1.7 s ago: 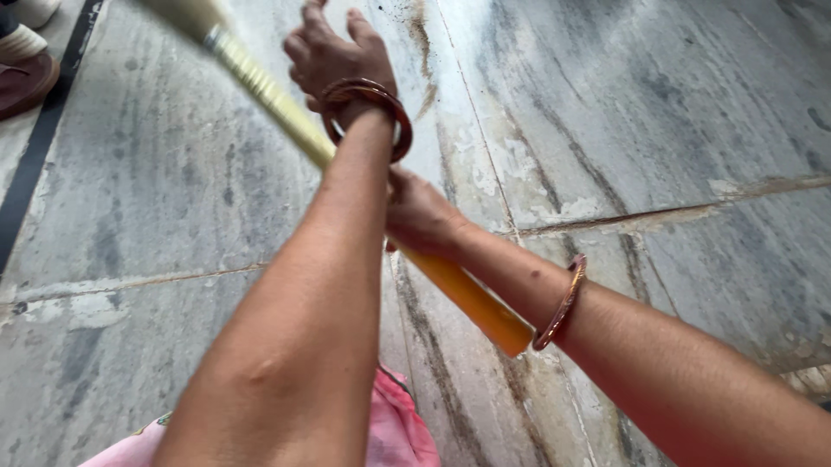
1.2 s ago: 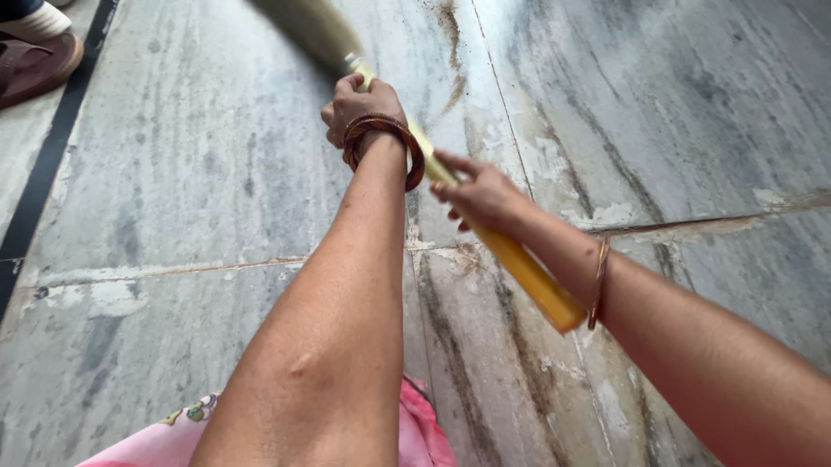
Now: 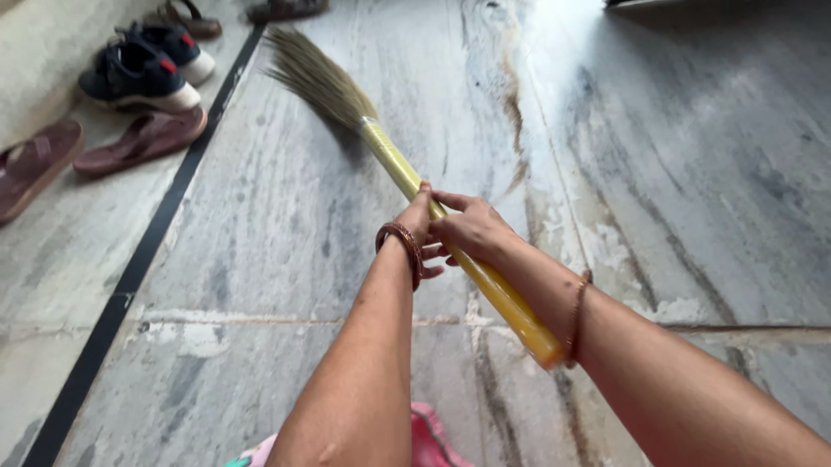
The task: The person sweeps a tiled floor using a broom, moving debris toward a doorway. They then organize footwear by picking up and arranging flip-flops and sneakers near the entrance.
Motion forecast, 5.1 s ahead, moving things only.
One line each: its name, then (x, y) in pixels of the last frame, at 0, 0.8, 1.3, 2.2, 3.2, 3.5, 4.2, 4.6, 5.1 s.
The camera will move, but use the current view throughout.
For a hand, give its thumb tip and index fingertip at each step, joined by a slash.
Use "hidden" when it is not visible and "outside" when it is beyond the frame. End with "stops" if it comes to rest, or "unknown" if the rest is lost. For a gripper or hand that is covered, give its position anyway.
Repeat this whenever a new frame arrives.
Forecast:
grass broom with yellow handle: (387, 153) (407, 139) (381, 10) (405, 44) (373, 101) (372, 81) (341, 89) (382, 74) (301, 71)
dark brown strapped sandal: (288, 9) (288, 9) (288, 9) hidden hidden outside outside stops
left hand: (426, 186)/(442, 224) (453, 186)/(449, 200) (405, 35)/(388, 49) (408, 122)/(396, 112) (383, 168)/(359, 156) (360, 168)/(340, 153) (352, 182)/(323, 167) (359, 192)/(341, 170) (329, 156)/(294, 140)
right hand: (434, 227)/(432, 196) (466, 176)/(466, 180) (450, 76)/(452, 78) (398, 74)/(427, 86) (346, 73)/(378, 85) (360, 82)/(390, 82) (357, 108)/(378, 122) (367, 108)/(383, 123) (322, 118)/(342, 123)

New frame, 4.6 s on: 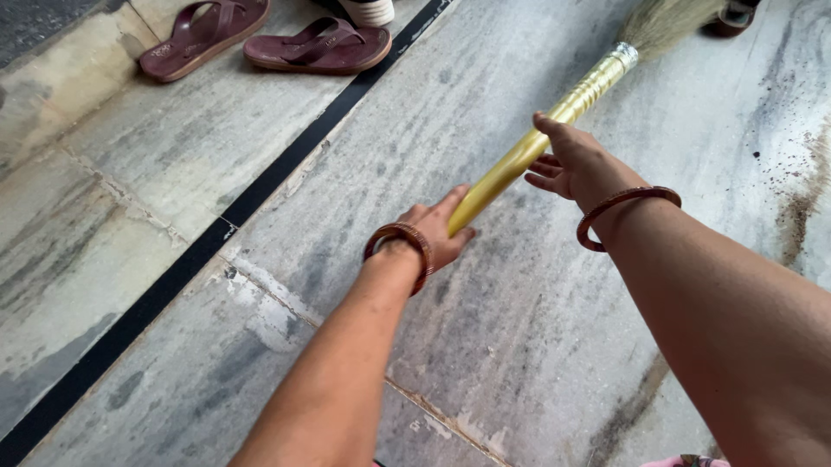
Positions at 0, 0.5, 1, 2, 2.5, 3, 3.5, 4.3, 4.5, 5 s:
grass broom with yellow handle: (584, 93) (474, 39) (565, 96) (457, 65) (576, 152) (475, 65) (542, 120) (455, 76) (475, 91) (579, 141)
left hand: (468, 235)/(459, 188) (454, 167)/(421, 124) (469, 239)/(463, 183) (433, 183)/(409, 126) (473, 268)/(495, 203) (453, 187)/(425, 129) (495, 229)/(478, 184) (463, 137)/(434, 126) (467, 170)/(438, 146) (509, 232)/(497, 190)
right hand: (532, 119)/(540, 141) (469, 110)/(489, 118) (522, 111)/(529, 147) (528, 131)/(540, 137) (565, 125)/(578, 158) (562, 130)/(574, 157) (561, 124)/(578, 152) (554, 112)/(567, 144) (557, 116)/(562, 143) (567, 116)/(574, 153)

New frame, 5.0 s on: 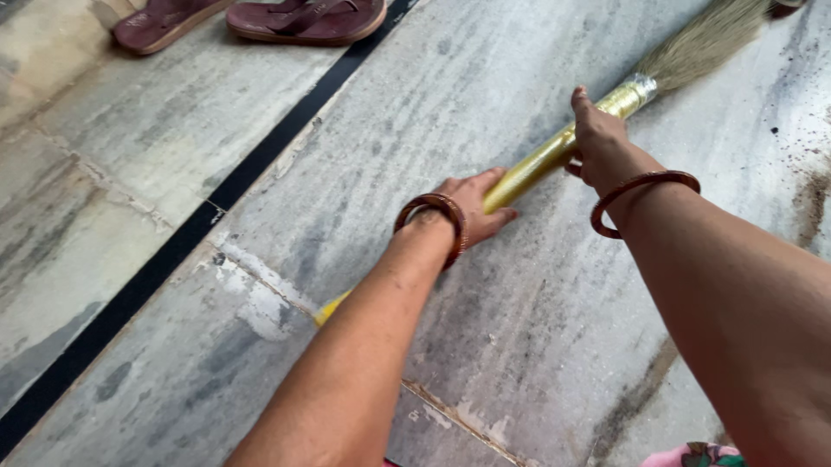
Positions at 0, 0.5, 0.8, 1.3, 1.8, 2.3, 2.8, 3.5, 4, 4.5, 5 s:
grass broom with yellow handle: (591, 121) (549, 61) (457, 95) (560, 141) (456, 84) (570, 165) (493, 59) (580, 170) (488, 46) (533, 108) (559, 145)
left hand: (512, 219)/(500, 173) (509, 170)/(494, 98) (472, 186)/(429, 132) (505, 242)/(505, 172) (467, 184)/(423, 132) (538, 256)/(529, 193) (473, 156)/(444, 109) (551, 243)/(532, 193) (475, 121)/(443, 79) (516, 186)/(489, 145) (516, 207)/(497, 180)
right hand: (578, 92)/(584, 132) (543, 60)/(547, 75) (551, 67)/(561, 84) (577, 93)/(581, 120) (553, 111)/(564, 124) (576, 84)/(598, 92) (556, 73)/(587, 64) (542, 86)/(564, 84) (565, 74)/(598, 53) (564, 82)/(591, 72) (533, 67)/(544, 71)

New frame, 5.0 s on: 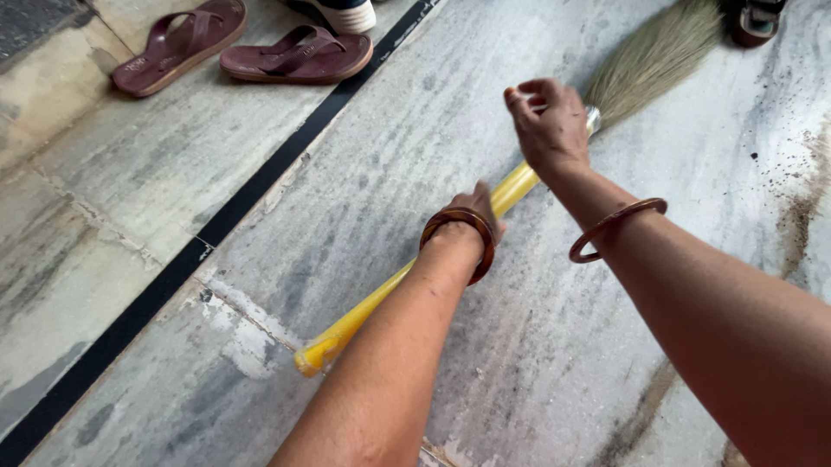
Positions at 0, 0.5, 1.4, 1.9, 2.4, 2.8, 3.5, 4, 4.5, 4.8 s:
grass broom with yellow handle: (539, 166) (241, 387) stops
maroon flip-flop: (179, 48) (179, 48) (179, 48) (179, 48) (179, 48) (179, 48) (179, 48) outside outside outside
maroon flip-flop: (296, 58) (296, 58) (296, 58) (296, 58) (296, 58) (296, 58) (296, 58) (186, 17) (67, 132) (185, 206)
left hand: (500, 225)/(482, 200) (346, 24)/(390, 63) outside (272, 119)/(228, 83) (290, 134)/(241, 77) (278, 139)/(235, 71) (250, 94)/(195, 3) (257, 147)/(228, 106) (145, 189)/(58, 157) (191, 257)/(92, 236)
right hand: (508, 96)/(520, 98) (373, 15)/(383, 83) (141, 32)/(183, 49) (293, 133)/(286, 74) (316, 168)/(287, 119) (329, 159)/(285, 111) (314, 104)/(282, 36) (295, 76)/(279, 90) (218, 111)/(225, 114) (228, 185)/(260, 137)

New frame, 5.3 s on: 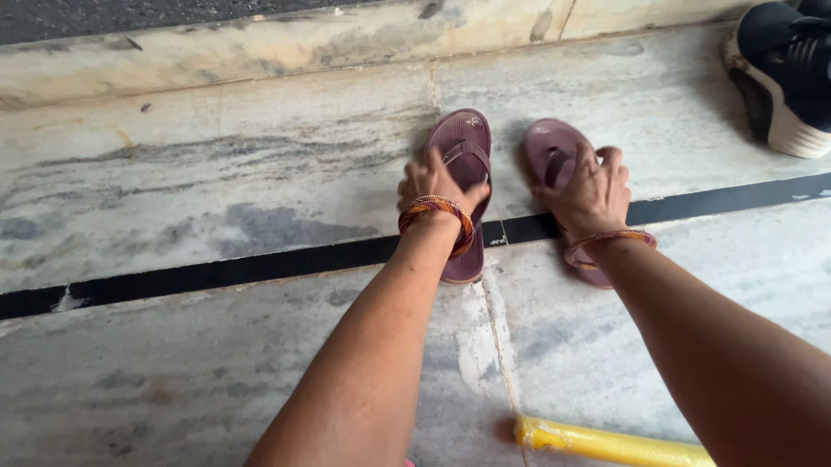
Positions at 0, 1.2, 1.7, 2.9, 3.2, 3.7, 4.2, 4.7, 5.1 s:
maroon flip-flop: (458, 195) (452, 185) (452, 185) (487, 110) (417, 97) (483, 124) (453, 178) stops
maroon flip-flop: (574, 201) (582, 189) (582, 189) (549, 102) (608, 90) (526, 127) (529, 170) stops
left hand: (489, 189)/(430, 148) (510, 61)/(458, 95) (469, 170)/(421, 128) (473, 132)/(460, 107) (440, 133)/(414, 98) (472, 142)/(460, 117) (445, 178)/(423, 167) (472, 162)/(483, 136) (472, 164)/(477, 133)
right hand: (533, 195)/(581, 144) (473, 160)/(479, 155) (568, 208)/(597, 154) (561, 130)/(572, 98) (587, 118)/(605, 73) (541, 143)/(549, 95) (543, 164)/(545, 171) (512, 154)/(520, 153) (505, 165)/(513, 157)

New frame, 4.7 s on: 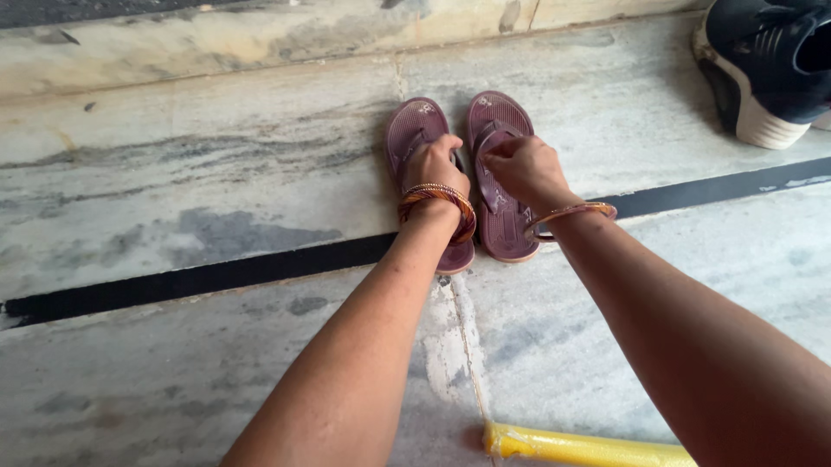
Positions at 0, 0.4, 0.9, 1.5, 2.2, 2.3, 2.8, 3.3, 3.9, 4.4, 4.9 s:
maroon flip-flop: (430, 184) (428, 182) (426, 178) (422, 182) (247, 171) (206, 166) (179, 177) (179, 177) hidden hidden hidden
maroon flip-flop: (503, 175) (503, 172) (504, 170) (489, 178) (320, 169) (285, 163) (258, 151) (265, 148) hidden hidden hidden
navy sneaker with white sole: (769, 71) (769, 71) (769, 71) (769, 71) (769, 71) (769, 71) (769, 71) (769, 71) (769, 71) (777, 25) (785, 30)
navy sneaker with white sole: (817, 11) (817, 11) (817, 11) (817, 11) (817, 11) (817, 11) (817, 11) (817, 11) (817, 11) outside outside
left hand: (446, 165)/(457, 139) (446, 167)/(450, 136) (441, 163)/(447, 131) (467, 169)/(437, 117) (283, 140)/(268, 115) (245, 138)/(225, 110) (284, 123)/(258, 102) (503, 95)/(490, 66) (750, 87)/(781, 37) (702, 119)/(753, 64) (734, 128)/(747, 88)
right hand: (485, 157)/(494, 155) (479, 167)/(487, 159) (474, 167)/(481, 157) (474, 168)/(460, 163) (342, 154)/(326, 143) (318, 158)/(304, 148) (315, 152)/(303, 126) (506, 108)/(504, 76) (809, 84)/outside (769, 113)/(823, 33) (752, 153)/(793, 132)

